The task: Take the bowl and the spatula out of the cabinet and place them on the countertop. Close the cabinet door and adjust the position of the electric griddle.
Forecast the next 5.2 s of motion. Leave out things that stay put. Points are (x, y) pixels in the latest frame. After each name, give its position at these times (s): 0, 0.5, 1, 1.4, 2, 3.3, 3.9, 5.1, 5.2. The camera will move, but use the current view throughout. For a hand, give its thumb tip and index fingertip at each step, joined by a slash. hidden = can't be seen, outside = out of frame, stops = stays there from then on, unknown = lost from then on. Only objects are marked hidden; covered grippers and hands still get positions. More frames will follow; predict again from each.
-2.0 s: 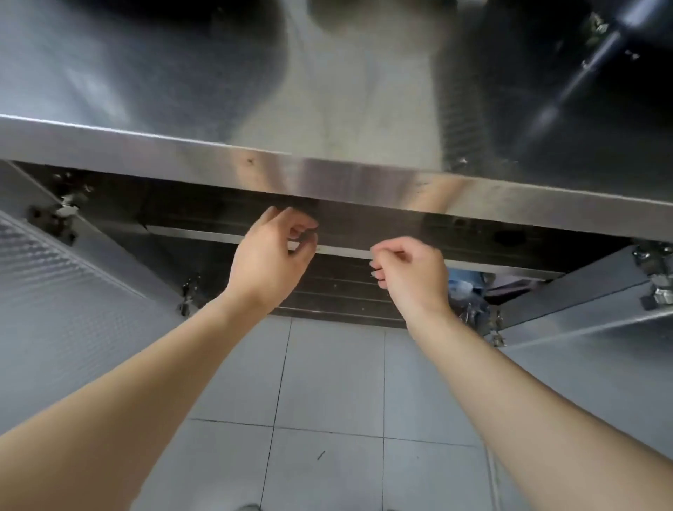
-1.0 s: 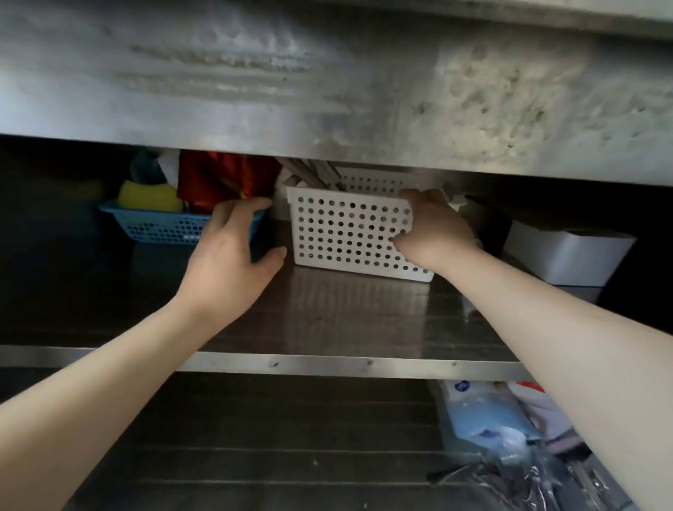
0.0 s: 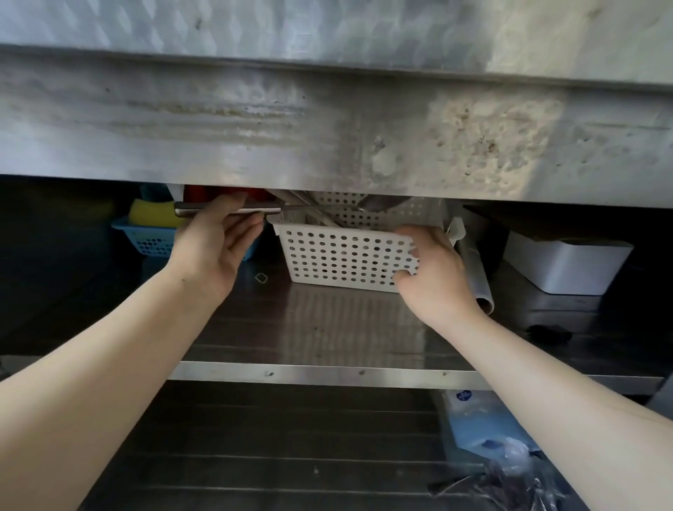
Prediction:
metal spatula: (294, 208) (370, 243) (379, 267) (351, 348) hidden outside outside outside outside
white perforated basket: (355, 248) (356, 232) (356, 232) hidden hidden hidden hidden hidden hidden
left hand: (243, 197)/(243, 194) (279, 237)/(297, 231) (252, 229)/(278, 242) (170, 322)/(186, 333) unknown
right hand: (402, 269)/(395, 230) (370, 233)/(358, 244) (373, 261)/(368, 264) (343, 344)/(335, 343) unknown

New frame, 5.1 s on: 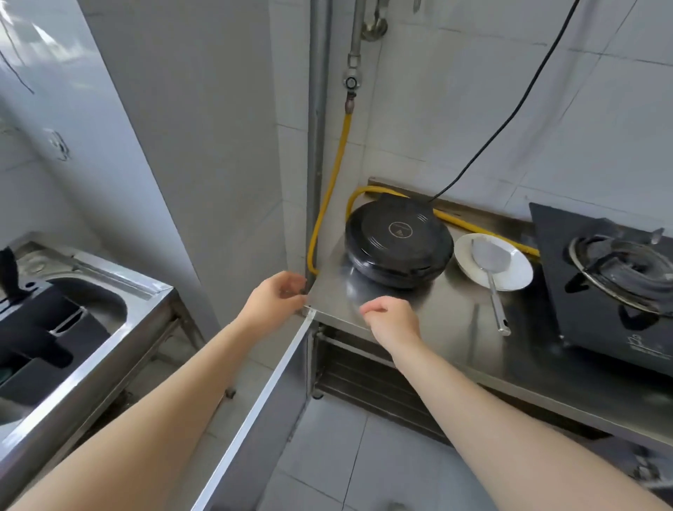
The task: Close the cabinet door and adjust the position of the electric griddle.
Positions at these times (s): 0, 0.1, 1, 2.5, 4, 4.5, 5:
metal cabinet door: (268, 421) (268, 421) (294, 437) (369, 372) stops
metal cabinet door: outside outside outside outside (515, 444) (498, 430) (498, 430)
left hand: (304, 298)/(306, 283) (287, 323)/(283, 303) (318, 433)/(295, 423) outside/(655, 485) (485, 388)/(491, 384) (489, 359)/(495, 353) (448, 234)/(453, 225)
right hand: (372, 315)/(356, 310) (350, 332)/(336, 329) (387, 432)/(374, 426) outside (560, 422)/(569, 406) (550, 419)/(543, 409) (505, 271)/(489, 271)

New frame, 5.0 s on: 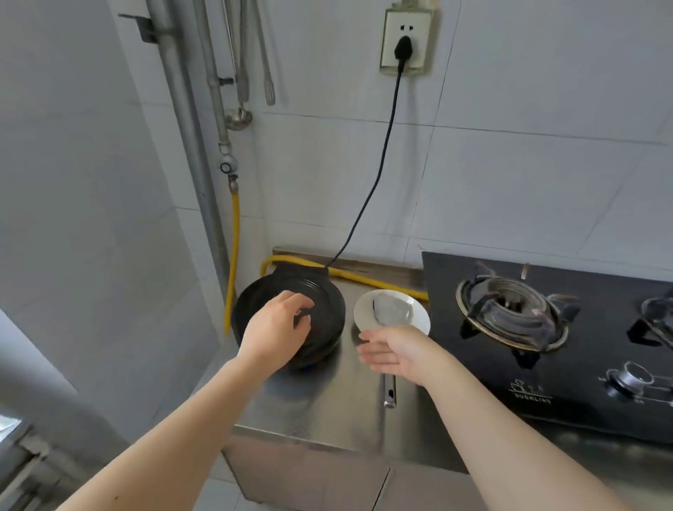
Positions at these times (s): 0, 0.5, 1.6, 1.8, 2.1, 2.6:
left hand: (306, 313)/(313, 301) (257, 295)/(242, 288) (279, 267)/(279, 295) (284, 269)/(279, 296) (279, 268)/(269, 278) (278, 284)/(259, 279)
right hand: (370, 340)/(362, 340) (323, 305)/(342, 314) (320, 304)/(333, 308) (321, 301)/(333, 310) (321, 299)/(337, 310) (327, 309)/(341, 323)

